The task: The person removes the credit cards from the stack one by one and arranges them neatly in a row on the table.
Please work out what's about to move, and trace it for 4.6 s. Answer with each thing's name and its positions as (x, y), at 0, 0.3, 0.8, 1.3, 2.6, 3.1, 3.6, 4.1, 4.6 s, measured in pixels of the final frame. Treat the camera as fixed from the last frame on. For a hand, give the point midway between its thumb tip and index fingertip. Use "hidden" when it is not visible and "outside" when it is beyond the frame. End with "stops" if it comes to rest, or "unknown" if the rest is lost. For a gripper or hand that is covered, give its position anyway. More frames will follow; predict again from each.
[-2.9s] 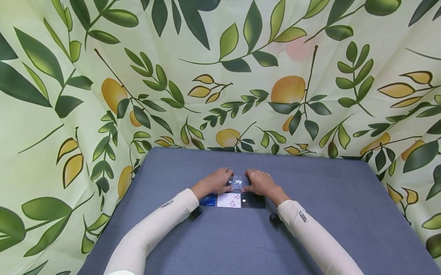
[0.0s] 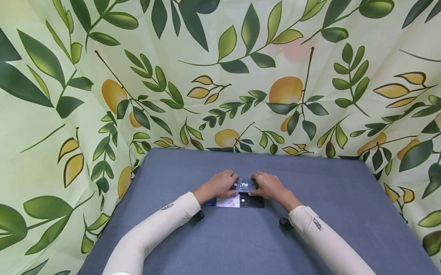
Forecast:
dark gray VIP card: (244, 185) (245, 186) (245, 187) (246, 188) (250, 191) (251, 192) (253, 193) (254, 194) (256, 195)
left hand: (240, 187) (241, 188) (241, 189) (242, 190) (245, 193) (247, 194) (249, 195) stops
right hand: (253, 188) (253, 189) (254, 190) (255, 191) (258, 194) (260, 195) (262, 196) (264, 197) (265, 199)

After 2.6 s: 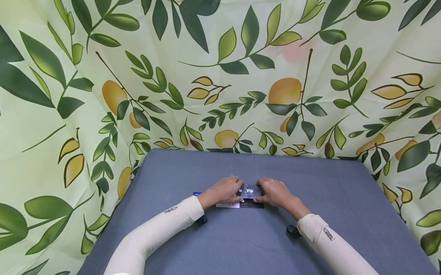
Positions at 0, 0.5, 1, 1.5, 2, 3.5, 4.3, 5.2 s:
dark gray VIP card: (249, 192) (251, 193) (253, 193) (254, 194) (256, 196) (261, 197) (264, 198) (268, 200)
left hand: (245, 193) (247, 194) (249, 196) (250, 197) (251, 198) (256, 199) (259, 200) (263, 202)
right hand: (258, 194) (260, 196) (262, 197) (263, 198) (265, 199) (271, 200) (274, 201) (278, 203)

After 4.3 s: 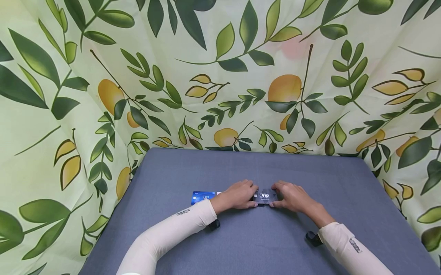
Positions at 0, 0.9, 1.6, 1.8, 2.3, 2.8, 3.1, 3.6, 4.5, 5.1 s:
dark gray VIP card: (265, 196) (268, 198) (270, 199) (271, 199) (273, 199) (275, 200) stops
left hand: (260, 199) (263, 201) (265, 201) (266, 201) (266, 202) (268, 203) stops
right hand: (274, 199) (278, 201) (280, 201) (281, 201) (282, 201) (284, 203) stops

